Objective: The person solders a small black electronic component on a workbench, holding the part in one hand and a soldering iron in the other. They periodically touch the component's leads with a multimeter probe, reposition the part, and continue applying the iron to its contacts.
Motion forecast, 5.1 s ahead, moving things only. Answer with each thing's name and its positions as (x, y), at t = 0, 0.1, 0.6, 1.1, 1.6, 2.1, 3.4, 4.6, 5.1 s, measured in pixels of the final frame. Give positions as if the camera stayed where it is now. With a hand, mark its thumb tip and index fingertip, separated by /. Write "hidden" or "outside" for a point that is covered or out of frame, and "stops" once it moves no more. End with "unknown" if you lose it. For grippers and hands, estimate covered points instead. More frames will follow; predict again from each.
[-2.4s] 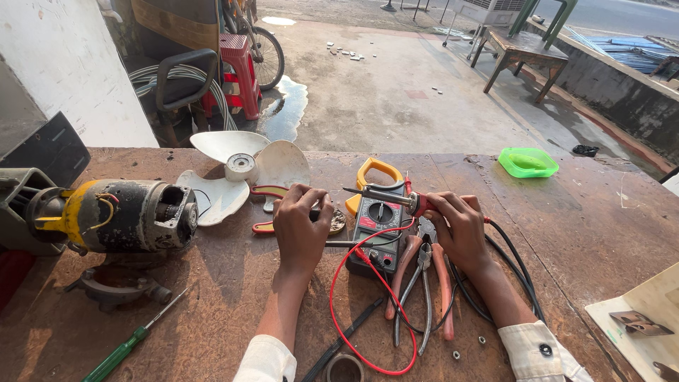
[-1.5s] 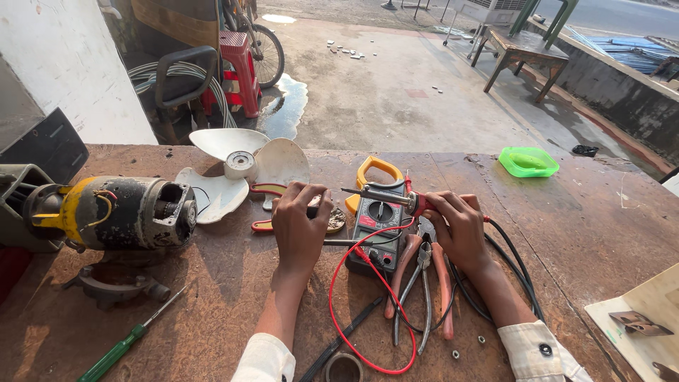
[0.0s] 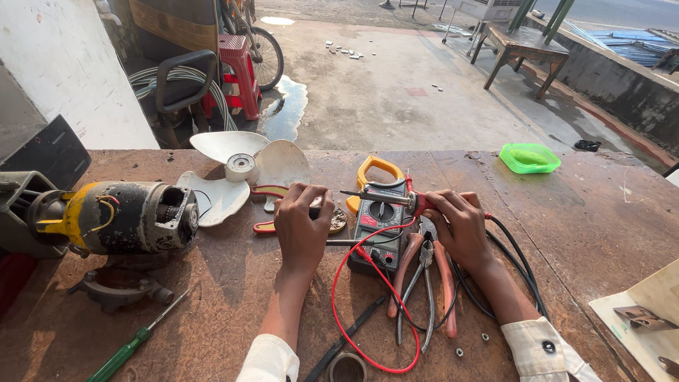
red-handled soldering iron: (418, 203) (419, 203) (418, 204) (418, 203) (426, 198) (499, 181) (494, 202) stops
small black electronic component: (314, 212) (315, 213) (315, 212) (317, 212) (314, 210) (307, 209) hidden hidden (339, 210)
left hand: (329, 194)/(326, 191) (329, 195)/(326, 192) (329, 195)/(326, 195) (330, 195)/(327, 195) (327, 193)/(324, 192) (320, 193)/(316, 191) (306, 182)/(315, 200) (310, 184)/(314, 199) (364, 184)/(354, 203)
right hand: (426, 211)/(426, 195) (425, 211)/(427, 196) (424, 211)/(426, 196) (423, 211)/(425, 196) (436, 205)/(437, 191) (505, 188)/(509, 181) (421, 208)/(416, 197) (406, 230)/(410, 224) (427, 220)/(431, 202)

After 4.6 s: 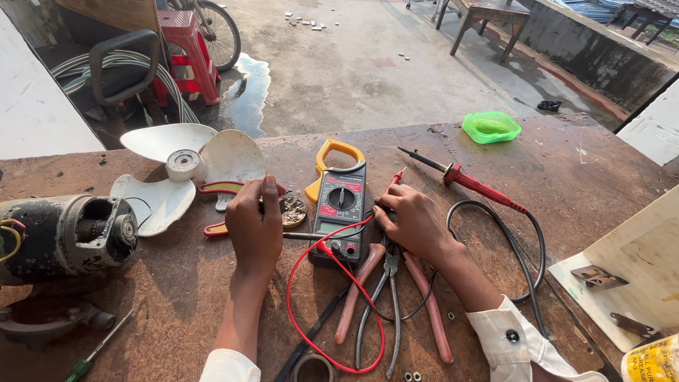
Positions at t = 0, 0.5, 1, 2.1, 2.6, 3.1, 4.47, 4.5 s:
small black electronic component: hidden (302, 200) hidden hidden hidden hidden (339, 211) (340, 211)
red multimeter probe: (396, 180) (396, 180) (396, 180) (350, 206) (363, 212) stops
clamp multimeter with yellow jaws: (341, 204) (341, 204) (341, 204) (274, 227) stops
left hand: (269, 176)/(277, 190) (325, 171)/(318, 190) (382, 193)/(379, 196) (338, 232)/(330, 224) (343, 239)/(340, 232) (339, 238)/(335, 233) (360, 215)/(345, 192) (360, 215)/(343, 194)
right hand: (375, 212)/(379, 204) (396, 198)/(399, 180) (383, 202)/(387, 188) (349, 219)/(345, 205) (387, 198)/(377, 188) (389, 203)/(382, 197) (361, 209)/(354, 190) (359, 210)/(352, 191)

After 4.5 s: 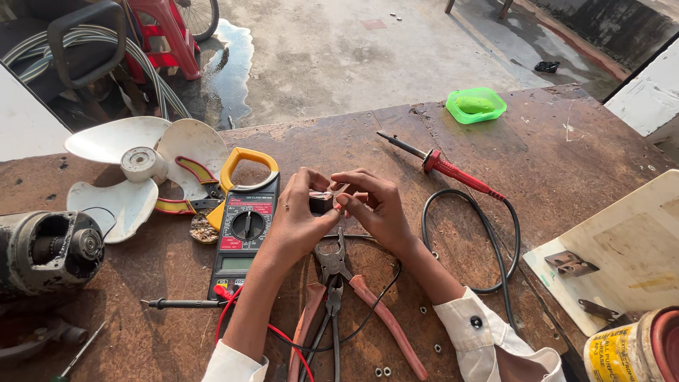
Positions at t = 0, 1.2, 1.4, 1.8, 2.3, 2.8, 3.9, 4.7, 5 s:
red-handled soldering iron: (437, 162) (437, 162) (437, 162) (436, 169) (437, 156) (436, 185) (445, 202) (458, 189) (456, 189)
left hand: (341, 205)/(323, 183) (339, 197)/(333, 194) (327, 184)/(323, 184) (330, 191)/(325, 193) (328, 188)/(328, 183) (330, 186)/(327, 183) (328, 189)/(326, 183) (341, 210)/(335, 199) (341, 205)/(334, 195)
right hand: (340, 200)/(332, 181) (360, 173)/(358, 185) (411, 151)/(417, 151) (434, 191)/(450, 174) (442, 170)/(452, 158) (435, 196)/(446, 182) (445, 213)/(457, 197) (455, 198)/(470, 186) (453, 198)/(469, 183)

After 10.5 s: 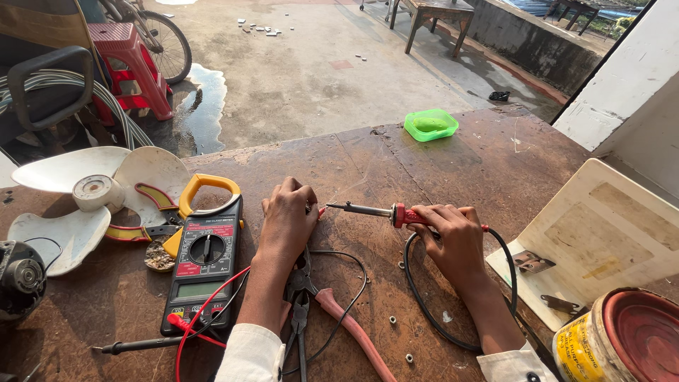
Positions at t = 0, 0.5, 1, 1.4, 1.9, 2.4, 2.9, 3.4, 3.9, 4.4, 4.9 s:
small black electronic component: (309, 208) (309, 208) (310, 208) (310, 209) (311, 209) (310, 209) (312, 208) (314, 208) (313, 205) (286, 192) (280, 190)
left hand: (316, 208)/(314, 204) (318, 207)/(316, 204) (323, 209)/(317, 205) (327, 217)/(319, 204) (330, 217)/(319, 204) (330, 217)/(318, 203) (329, 216)/(320, 189) (333, 218)/(320, 180) (334, 216)/(314, 170) (315, 183)/(280, 166) (306, 180)/(283, 180)

